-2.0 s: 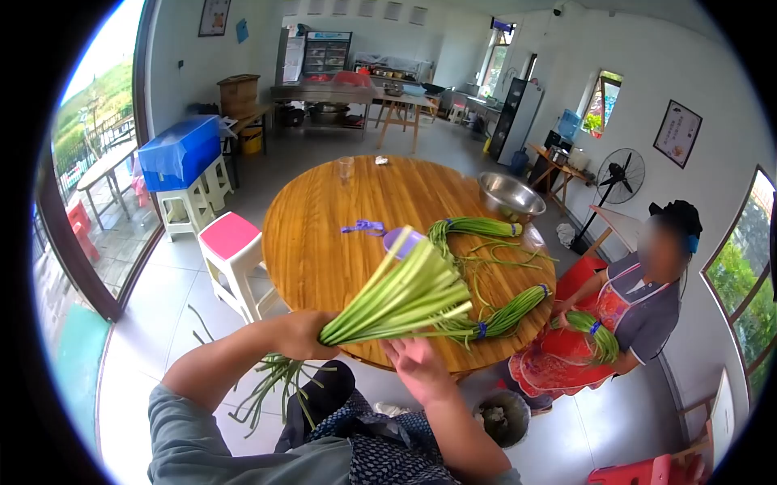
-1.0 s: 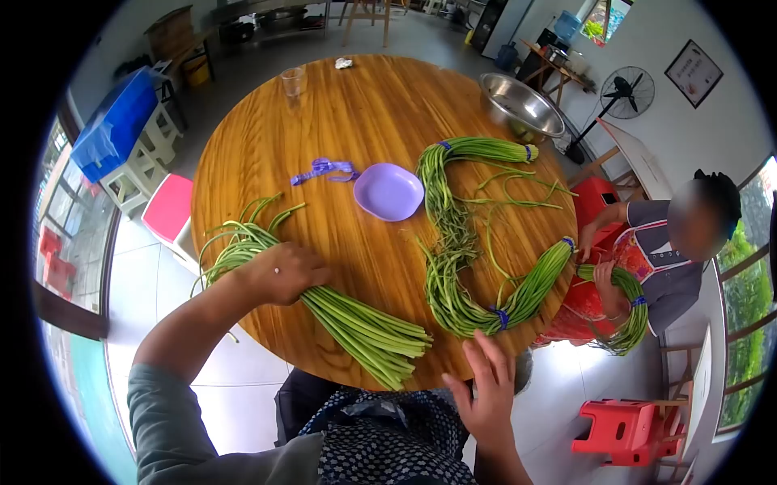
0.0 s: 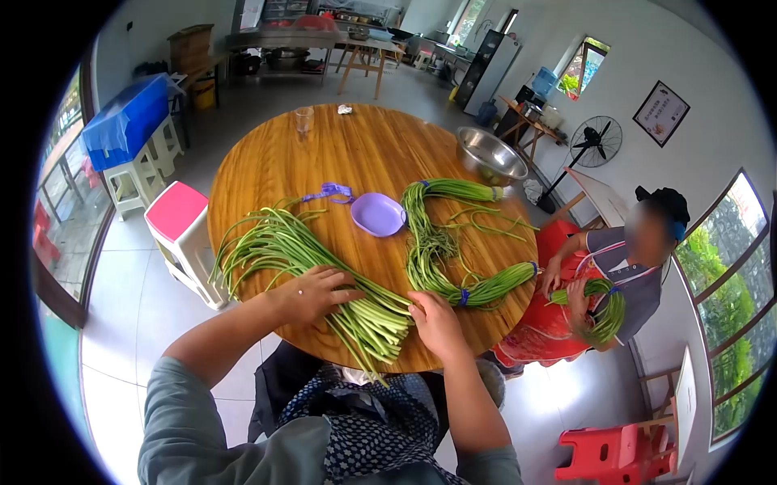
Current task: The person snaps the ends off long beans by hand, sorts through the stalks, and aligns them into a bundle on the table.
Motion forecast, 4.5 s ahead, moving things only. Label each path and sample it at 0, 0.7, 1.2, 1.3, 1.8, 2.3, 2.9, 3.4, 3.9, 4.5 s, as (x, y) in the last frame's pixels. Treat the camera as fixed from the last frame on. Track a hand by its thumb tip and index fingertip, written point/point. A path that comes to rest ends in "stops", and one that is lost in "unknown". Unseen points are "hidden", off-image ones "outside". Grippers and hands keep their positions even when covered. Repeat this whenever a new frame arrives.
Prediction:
loose bunch of long green stalks: (318, 269) (313, 251) (310, 242) stops
single green stalk: hidden hidden (380, 258) (386, 243) (383, 223) (389, 233) (396, 222) (392, 226) (381, 245) (385, 234)
left hand: (338, 309)/(363, 293) (336, 295)/(353, 282) (373, 264)/(380, 251) (379, 248)/(384, 234) (374, 226)/(376, 223) (379, 238)/(384, 230) (387, 230)/(394, 218) (381, 227)/(388, 217) (378, 246)/(380, 238) (385, 238)/(382, 231)
right hand: (411, 306)/(413, 293) (385, 330)/(393, 319) (405, 265)/(403, 255) (408, 251)/(404, 241) (393, 229)/(394, 214) (393, 239)/(395, 233) (405, 224)/(400, 226) (416, 225)/(415, 220) (387, 248)/(386, 249) (398, 232)/(395, 236)

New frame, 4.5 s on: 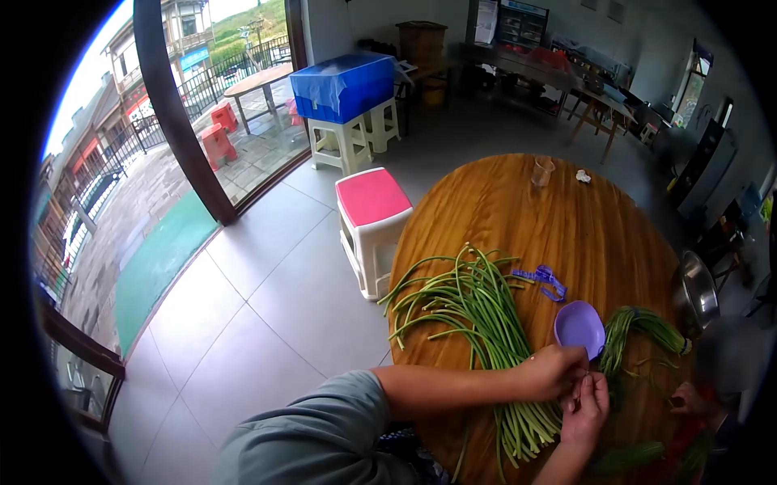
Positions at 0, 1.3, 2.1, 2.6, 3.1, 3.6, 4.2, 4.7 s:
handful of snapped green stalk pieces: hidden hidden hidden (586, 386) (587, 395) hidden hidden (605, 395)
left hand: (575, 375)/(577, 367) (568, 383)/(577, 369) (552, 375)/(572, 364) (582, 370)/(587, 363) (577, 387)/(585, 369) (562, 382)/(564, 376) (561, 375)/(569, 367) (578, 370)/(579, 361)
right hand: (590, 375)/(585, 377) (584, 378)/(583, 377) (569, 380)/(571, 376) (595, 377)/(586, 374) (606, 376)/(597, 372) (581, 381)/(577, 382) (577, 371)/(579, 369) (624, 379)/(614, 372)

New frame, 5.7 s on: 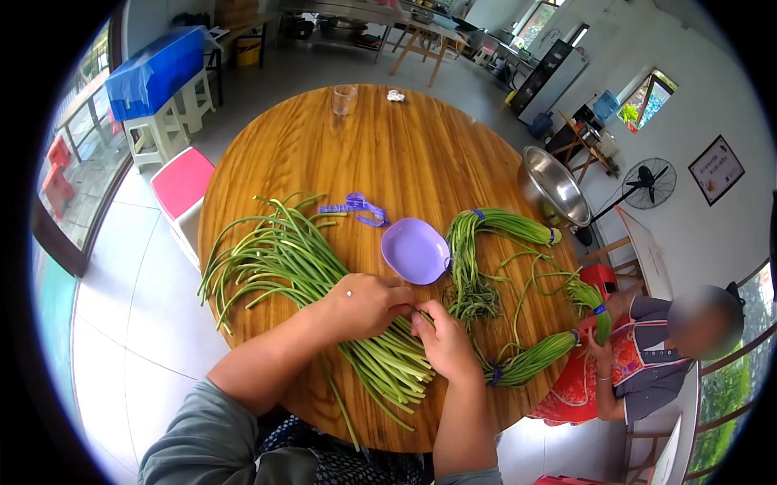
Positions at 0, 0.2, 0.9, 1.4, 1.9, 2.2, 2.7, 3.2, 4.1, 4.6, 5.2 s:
single green stalk: (415, 308) (419, 302) (414, 296) (421, 280) (430, 302) (426, 300) (430, 291) (432, 304) (431, 292) (430, 302) (417, 285)
handful of snapped green stalk pieces: hidden hidden hidden hidden hidden hidden (459, 317) (454, 320) (444, 324) hidden hidden
left hand: (402, 311)/(403, 303) (409, 314)/(408, 308) (411, 295)/(408, 290) (410, 278)/(416, 282) (420, 308)/(420, 300) (418, 316)/(416, 307) (415, 298)/(433, 279) (423, 318)/(422, 307) (421, 306)/(433, 283) (421, 315)/(425, 301) (409, 289)/(414, 280)
right hand: (414, 316)/(417, 310) (419, 305)/(422, 295) (414, 308)/(412, 305) (499, 295)/(487, 284) (439, 297)/(439, 298) (437, 293)/(436, 298) (466, 294)/(459, 294) (453, 291)/(447, 298) (455, 293)/(444, 295) (449, 292)/(439, 297) (449, 294)/(441, 299)

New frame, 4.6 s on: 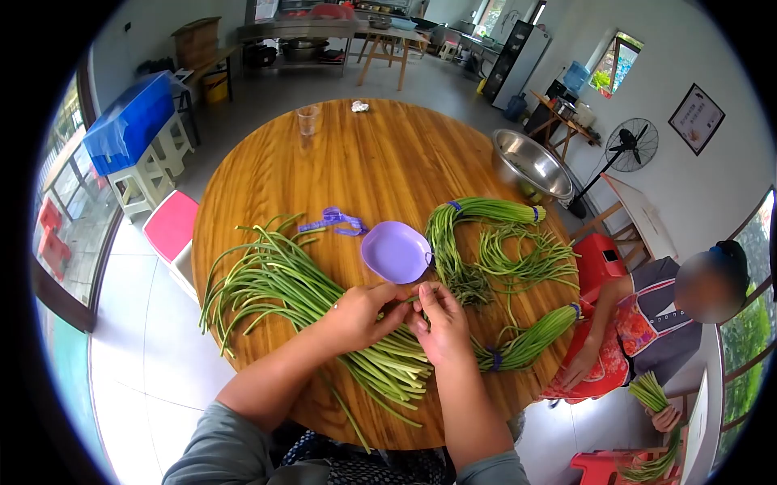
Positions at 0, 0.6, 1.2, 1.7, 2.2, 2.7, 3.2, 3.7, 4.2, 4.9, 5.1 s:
single green stalk: (412, 298) (396, 284) (411, 297) (411, 298) (409, 299) (415, 308) (411, 306) (414, 298) (414, 295) (410, 279) (409, 292)
handful of snapped green stalk pieces: hidden hidden (430, 316) (430, 316) (429, 316) (434, 307) (434, 302) (444, 309) (446, 312) (444, 303) (426, 311)
left hand: (404, 312)/(406, 298) (388, 289)/(392, 280) (400, 308)/(400, 300) (407, 311)/(407, 299) (401, 302)/(410, 280) (406, 319)/(411, 311) (406, 317)/(406, 313) (414, 301)/(413, 304) (415, 299)/(413, 297) (402, 285)/(400, 279) (410, 298)/(397, 294)
right hand: (428, 285)/(421, 292) (427, 288)/(421, 293) (431, 287)/(428, 290) (424, 287)/(421, 292) (431, 288)/(425, 294) (431, 287)/(429, 289) (422, 294)/(422, 297) (415, 293)/(425, 294) (413, 297)/(423, 300) (453, 282)/(439, 283) (438, 280)/(416, 286)

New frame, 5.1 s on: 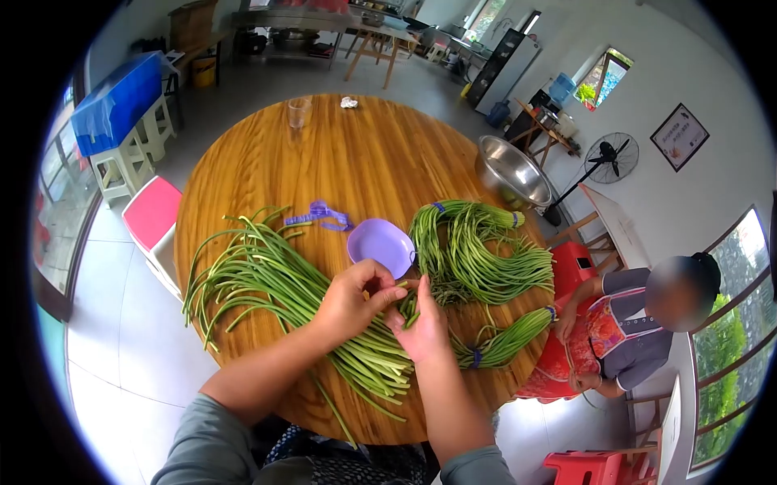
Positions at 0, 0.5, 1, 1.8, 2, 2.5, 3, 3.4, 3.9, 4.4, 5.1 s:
handful of snapped green stalk pieces: (409, 308) (434, 299) (495, 317) (494, 177) stops
left hand: (398, 295)/(386, 291) (401, 303)/(401, 280) (394, 301)/(397, 286) (397, 309)/(401, 297) (394, 309)/(401, 296) (396, 315)/(403, 303) (393, 309)/(400, 298) (392, 314)/(397, 304) (392, 317)/(394, 309) unknown
right hand: (425, 278)/(403, 283) (458, 278)/(450, 286) (520, 303)/(508, 298) (513, 196)/(523, 179) (500, 193)/(508, 179) (482, 199)/(480, 195) (485, 203)/(484, 205) (485, 204)/(484, 205) (484, 210)/(490, 211) (480, 207)/(481, 207) (481, 180)/(478, 175)

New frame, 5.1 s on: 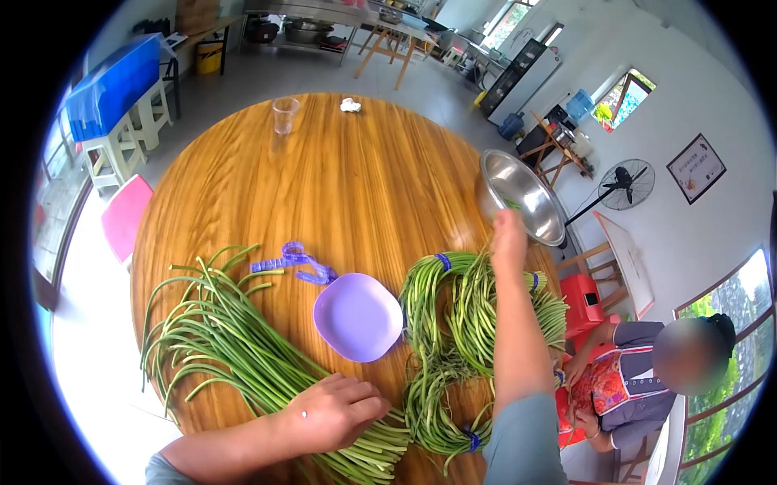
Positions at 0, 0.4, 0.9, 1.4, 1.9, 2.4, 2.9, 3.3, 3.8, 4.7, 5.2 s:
left hand: (377, 415)/(377, 409) (377, 417)/(377, 410) (360, 383)/(361, 371) (308, 475)/(304, 466) (288, 479)/(303, 469) (297, 475)/(311, 467) (300, 475)/(315, 472) (301, 478)/(314, 474) (319, 471)/(321, 468) outside/(323, 472) outside/(329, 481)
right hand: (502, 221)/(498, 214) (515, 239)/(515, 232) (476, 395)/(474, 364) outside outside outside outside/(350, 484) outside outside outside outside

